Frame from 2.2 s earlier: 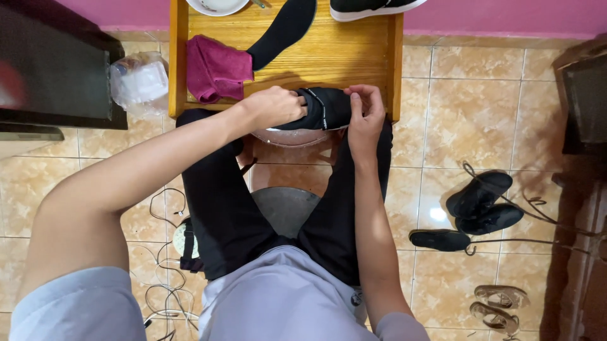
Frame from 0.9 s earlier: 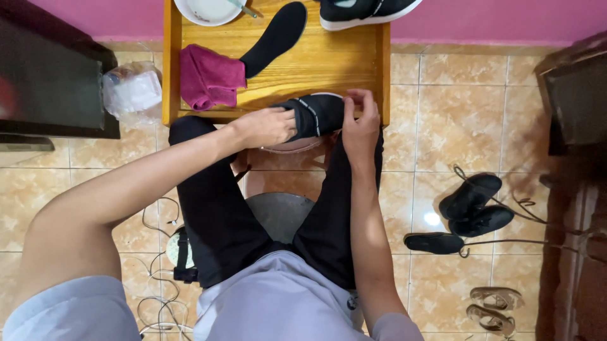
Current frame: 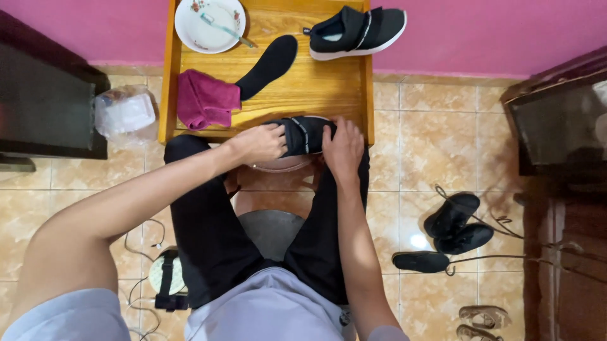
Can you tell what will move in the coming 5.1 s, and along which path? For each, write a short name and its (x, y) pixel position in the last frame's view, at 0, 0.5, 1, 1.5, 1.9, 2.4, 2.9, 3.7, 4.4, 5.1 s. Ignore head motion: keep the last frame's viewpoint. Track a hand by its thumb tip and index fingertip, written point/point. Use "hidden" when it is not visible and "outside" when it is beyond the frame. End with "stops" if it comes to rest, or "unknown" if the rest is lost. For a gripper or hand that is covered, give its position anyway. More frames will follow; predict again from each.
left hand: (282, 148)/(280, 149) (281, 148)/(282, 150) (290, 163)/(281, 151) (286, 167)/(287, 146) (287, 164)/(286, 155) (284, 165)/(283, 164) (283, 155)/(280, 156) (285, 150)/(280, 150) (276, 155)/(271, 157) (271, 162)/(268, 149)
right hand: (326, 128)/(332, 121) (321, 128)/(329, 122) (323, 128)/(329, 123) (321, 130)/(327, 126) (322, 130)/(327, 125) (322, 130)/(327, 126) (322, 130)/(328, 127) (321, 129)/(326, 124) (318, 129)/(326, 124) (315, 112)/(318, 104)

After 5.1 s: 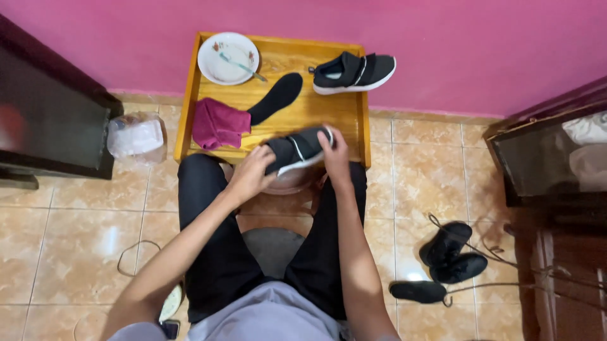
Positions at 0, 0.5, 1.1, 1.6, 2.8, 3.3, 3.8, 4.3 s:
black slip-on sneaker with white sole: (292, 152) (292, 149) (296, 148) (295, 152) (301, 151) (294, 151) (296, 149) (308, 148)
left hand: (277, 177)/(275, 165) (288, 163)/(272, 170) (287, 163)/(282, 167) (297, 164)/(287, 171) (319, 159)/(301, 151) (306, 162)/(292, 169) (300, 155)/(285, 167) (300, 164)/(297, 158)
right hand: (320, 131)/(322, 125) (310, 124)/(317, 111) (315, 122)/(323, 109) (317, 124)/(307, 120) (319, 123)/(316, 121) (307, 122)/(312, 116) (315, 128)/(321, 117) (337, 130)/(318, 117)

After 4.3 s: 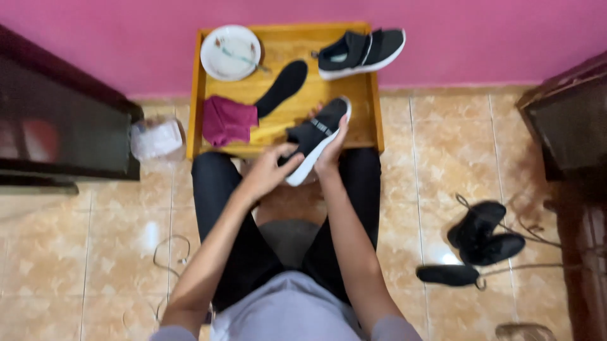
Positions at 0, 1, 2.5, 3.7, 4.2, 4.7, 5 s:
black slip-on sneaker with white sole: (314, 136) (313, 144) (274, 130) stops
left hand: (305, 154)/(303, 148) (306, 160)/(277, 131) (265, 154)/(263, 145) (271, 153)/(263, 146) (269, 150)/(265, 140) (270, 163)/(270, 149) (271, 163)/(271, 151)
right hand: (344, 115)/(324, 104) (331, 112)/(299, 105) (285, 146)/(287, 142) (288, 152)/(287, 148) (285, 153)/(287, 149) (283, 158)/(281, 151) (288, 163)/(289, 160)

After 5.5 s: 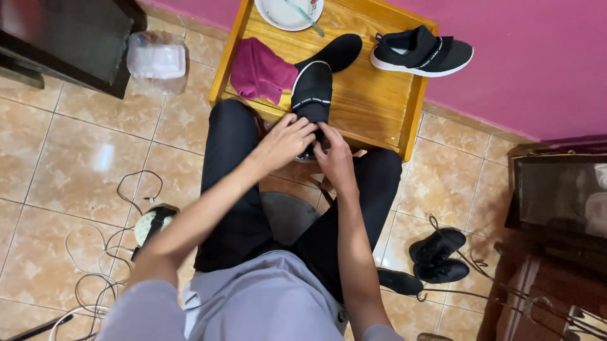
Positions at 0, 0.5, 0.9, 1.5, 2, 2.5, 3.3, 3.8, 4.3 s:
left hand: (312, 140)/(311, 141) (314, 137)/(326, 137) (316, 140)/(321, 142) (313, 128)/(318, 128) (310, 134)/(316, 131) (307, 134)/(304, 132) (315, 133)/(313, 132) (304, 131)/(308, 129) (316, 124)/(319, 122)
right hand: (318, 143)/(319, 120) (334, 139)/(339, 120) (329, 146)/(327, 136) (325, 139)/(338, 124) (326, 144)/(330, 130) (325, 142)/(334, 125) (327, 142)/(330, 124) (329, 144)/(333, 122) (326, 136)/(335, 118)

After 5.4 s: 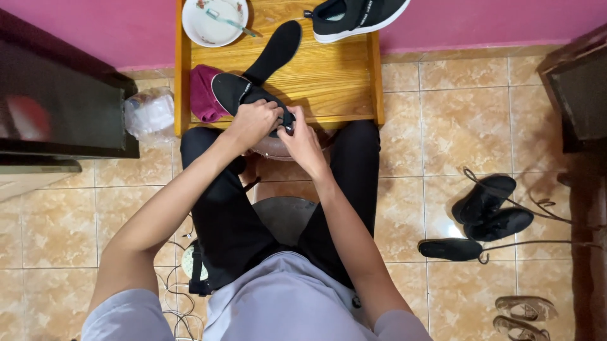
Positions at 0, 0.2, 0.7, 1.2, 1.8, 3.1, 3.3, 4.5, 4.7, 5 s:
black slip-on sneaker with white sole: (251, 100) (250, 98) (251, 100) (249, 103) (255, 100) (260, 100) (264, 100) (274, 105) stops
left hand: (278, 123)/(276, 117) (279, 124)/(275, 120) (282, 128)/(282, 123) (277, 134)/(273, 121) (282, 153)/(279, 129) (258, 124)/(262, 114) (258, 129)/(259, 119) (264, 136)/(261, 137) stops
right hand: (278, 130)/(284, 110) (279, 131)/(283, 111) (279, 130)/(282, 114) (278, 134)/(283, 113) (282, 120)/(291, 121) (277, 126)/(272, 105) (282, 121)/(281, 115) (281, 135)/(286, 135) stops

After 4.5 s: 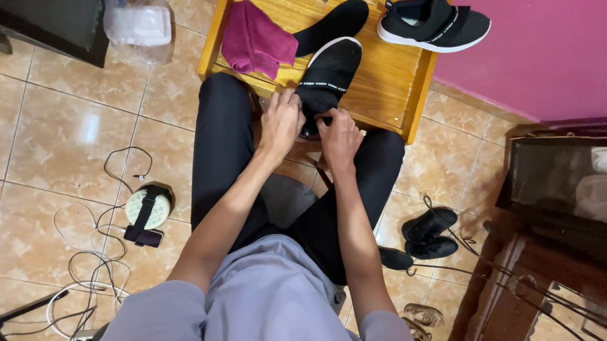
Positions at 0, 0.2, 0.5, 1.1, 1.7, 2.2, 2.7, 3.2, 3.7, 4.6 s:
left hand: (300, 113)/(296, 112) (297, 114)/(294, 110) (299, 113)/(296, 108) (303, 101)/(298, 87) (310, 102)/(301, 79) (311, 96)/(299, 72) (309, 90)/(297, 64) (306, 82)/(298, 66) (300, 84)/(297, 67) (274, 113)/(295, 102)
right hand: (318, 119)/(323, 120) (318, 119)/(323, 119) (317, 122)/(323, 121) (324, 108)/(322, 100) (321, 105)/(325, 100) (320, 107)/(324, 102) (317, 110)/(313, 100) (302, 110)/(304, 110) (299, 109)/(307, 108) (320, 121)/(319, 109)

